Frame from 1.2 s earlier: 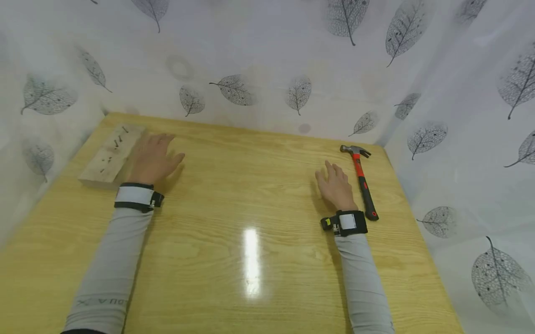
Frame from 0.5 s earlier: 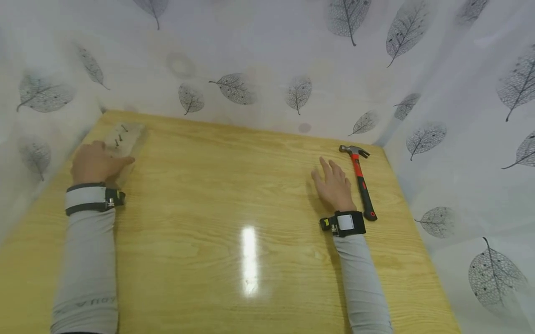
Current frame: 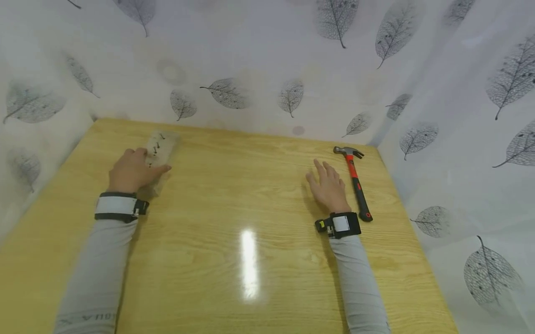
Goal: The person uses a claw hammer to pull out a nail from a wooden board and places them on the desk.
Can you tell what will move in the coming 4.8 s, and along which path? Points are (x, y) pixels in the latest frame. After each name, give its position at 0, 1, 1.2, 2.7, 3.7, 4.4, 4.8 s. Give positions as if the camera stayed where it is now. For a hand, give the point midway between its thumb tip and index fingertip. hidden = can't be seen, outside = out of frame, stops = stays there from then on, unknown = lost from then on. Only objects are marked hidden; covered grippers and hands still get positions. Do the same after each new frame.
wooden board: (156, 162) (256, 172) (262, 175) stops
red and black claw hammer: (355, 178) (355, 178) (355, 178) (354, 177) (340, 160) (276, 166) (257, 171)
left hand: (157, 161) (253, 180) (259, 186) (202, 150) (206, 152) (237, 157) (256, 171)
right hand: (312, 167) (310, 168) (309, 169) (359, 199) (352, 179) (306, 181) (283, 182)

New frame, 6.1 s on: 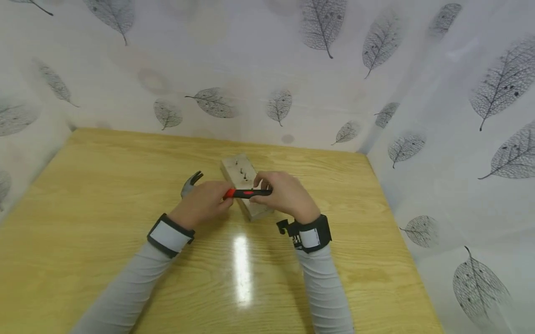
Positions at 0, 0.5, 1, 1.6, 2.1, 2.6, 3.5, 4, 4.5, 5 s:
red and black claw hammer: (230, 193) (234, 178) (241, 177) (251, 187) (262, 185) (265, 185) (282, 174) (266, 157) (254, 145) (239, 140)
left hand: (228, 200) (222, 192) (232, 190) (242, 198) (252, 195) (251, 191) (231, 178) (233, 164) stops
right hand: (254, 193) (287, 145) (271, 149) (285, 165) (299, 163) (301, 162) (298, 145) (269, 117) (243, 101) (219, 100)

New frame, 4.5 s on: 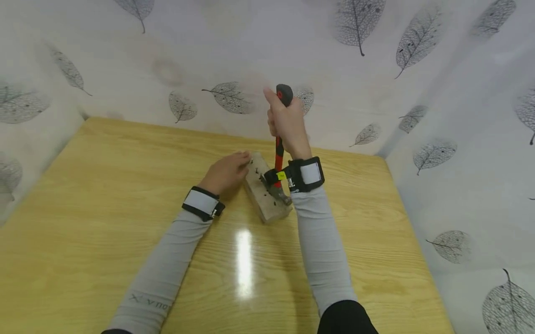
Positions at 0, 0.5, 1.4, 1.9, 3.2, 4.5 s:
red and black claw hammer: (279, 148) (262, 141) (288, 161) (303, 169) (316, 170) (322, 173)
dark metal nail: (262, 177) (262, 176) (264, 172) (273, 171) (279, 171) (254, 149)
right hand: (270, 101) (242, 98) (293, 119) (325, 135) (341, 140) (350, 141)

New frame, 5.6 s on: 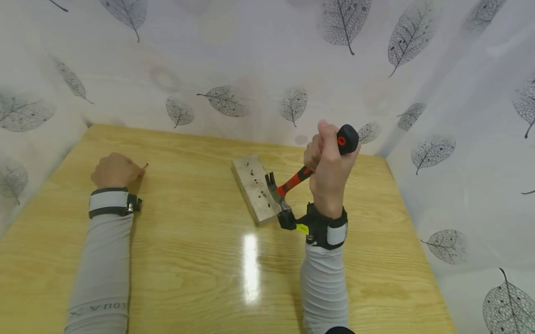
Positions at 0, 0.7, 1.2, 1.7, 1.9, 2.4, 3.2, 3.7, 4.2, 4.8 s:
red and black claw hammer: (303, 173) (303, 173) (303, 172) (295, 172) (287, 171) (270, 166) (251, 136) (255, 134) (283, 154) (290, 160)
left hand: (136, 170) (134, 173) (133, 174) (169, 156) (223, 165) (237, 179) stops
right hand: (324, 139) (320, 138) (318, 138) (307, 137) (295, 138) (265, 129) (237, 95) (245, 89) (300, 118) (312, 130)

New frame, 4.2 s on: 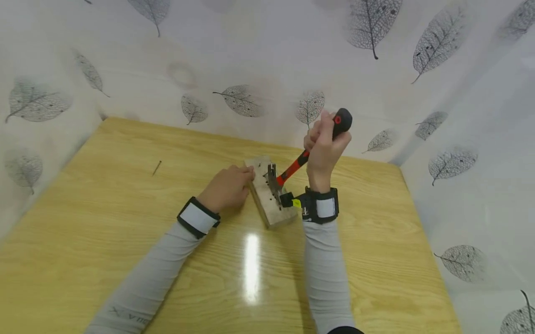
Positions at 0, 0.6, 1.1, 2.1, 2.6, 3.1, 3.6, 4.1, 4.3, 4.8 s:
red and black claw hammer: (303, 159) (310, 165) (315, 170) (314, 176) (315, 177) (310, 174) (308, 175) (306, 176) (306, 174) (296, 169)
dark metal nail: (272, 171) (273, 170) (279, 172) (269, 177) (260, 167) (188, 155) (164, 165) (165, 166) (164, 167) (161, 169)
left hand: (250, 180) (250, 180) (250, 180) (267, 183) (257, 172) (186, 158) (158, 168) (161, 163) (172, 153) (244, 169)
right hand: (322, 122) (335, 135) (339, 138) (334, 143) (331, 143) (322, 141) (318, 140) (314, 139) (315, 139) (301, 137)

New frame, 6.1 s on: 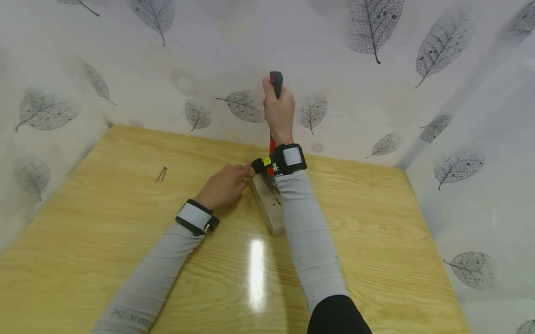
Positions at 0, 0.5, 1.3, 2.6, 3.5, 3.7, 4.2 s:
red and black claw hammer: (273, 134) (282, 137) (305, 165) (302, 172) (310, 177) (305, 178) (304, 180)
dark metal nail: hidden hidden (268, 166) (270, 170) (266, 178) (263, 180) (250, 169)
left hand: (248, 179) (250, 177) (250, 175) (251, 177) (265, 185) (261, 185) (248, 174)
right hand: (265, 89) (284, 91) (333, 139) (324, 150) (330, 151) (325, 151) (322, 149)

